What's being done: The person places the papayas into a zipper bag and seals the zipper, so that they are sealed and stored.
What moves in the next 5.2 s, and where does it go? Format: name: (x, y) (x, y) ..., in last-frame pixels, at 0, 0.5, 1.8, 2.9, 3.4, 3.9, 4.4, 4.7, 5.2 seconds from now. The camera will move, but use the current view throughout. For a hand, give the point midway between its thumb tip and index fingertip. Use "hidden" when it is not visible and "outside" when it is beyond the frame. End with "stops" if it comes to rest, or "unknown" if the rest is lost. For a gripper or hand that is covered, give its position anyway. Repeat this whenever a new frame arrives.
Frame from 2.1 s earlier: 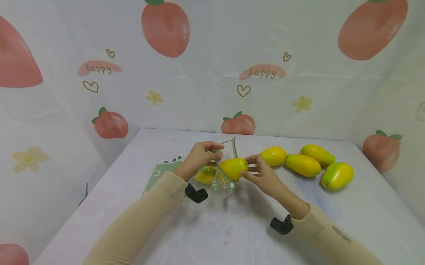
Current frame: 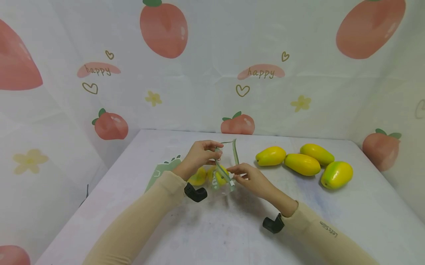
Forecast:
right hand: (229, 174) (234, 172) (291, 147) (330, 150) (340, 157) (346, 161) (348, 165) (347, 169) (340, 173)

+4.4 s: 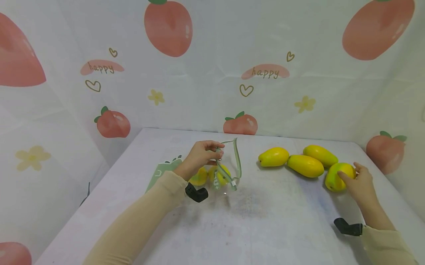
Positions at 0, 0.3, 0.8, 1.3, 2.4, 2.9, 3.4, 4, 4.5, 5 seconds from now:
yellow-green papaya: (340, 177) (340, 177) (336, 176) (336, 176) (334, 166) (320, 161) (303, 160) (278, 166) (256, 168) (246, 168)
right hand: (352, 167) (351, 171) (344, 175) (344, 176) (343, 166) (327, 160) (307, 159) (281, 166) (258, 169) (249, 169)

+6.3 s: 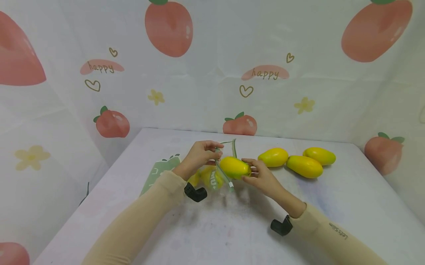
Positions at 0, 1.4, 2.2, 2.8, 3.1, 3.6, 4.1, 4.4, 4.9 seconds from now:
yellow-green papaya: (234, 168) (226, 166) (223, 167) stops
right hand: (240, 169) (236, 172) (235, 173) (248, 166) (256, 161) (280, 148) (310, 142) (317, 143) (310, 153)

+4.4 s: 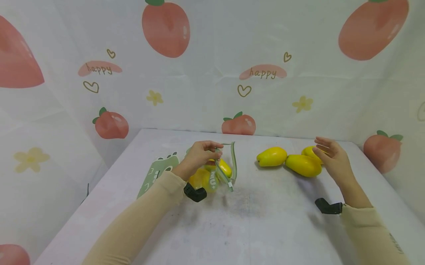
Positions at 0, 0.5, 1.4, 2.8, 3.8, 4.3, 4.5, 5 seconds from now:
yellow papaya: (303, 165) (303, 165) (303, 167) (306, 162) (284, 153) (270, 160) (265, 164) (252, 172)
right hand: (315, 142) (308, 152) (304, 162) (309, 159) (286, 152) (270, 159) (264, 163) (252, 172)

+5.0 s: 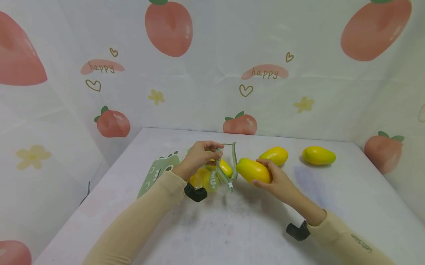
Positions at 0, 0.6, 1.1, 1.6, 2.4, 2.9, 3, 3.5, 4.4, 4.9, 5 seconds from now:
yellow papaya: (254, 172) (243, 175) (241, 174) (239, 172) (234, 170) (230, 168) (229, 168) (224, 167) (214, 168) stops
right hand: (253, 171) (244, 175) (242, 173) (241, 172) (239, 169) (238, 168) (238, 169) (234, 169) (230, 173) (233, 171) (233, 171)

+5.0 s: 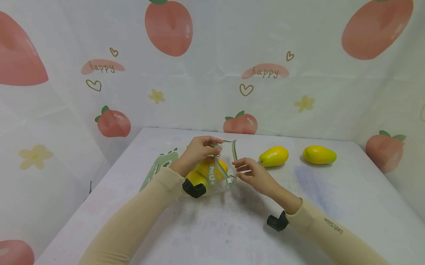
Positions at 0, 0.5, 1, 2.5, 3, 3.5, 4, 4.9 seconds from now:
right hand: (234, 170) (241, 162) (257, 148) (276, 145) (273, 148) (275, 152) (277, 157) (272, 159)

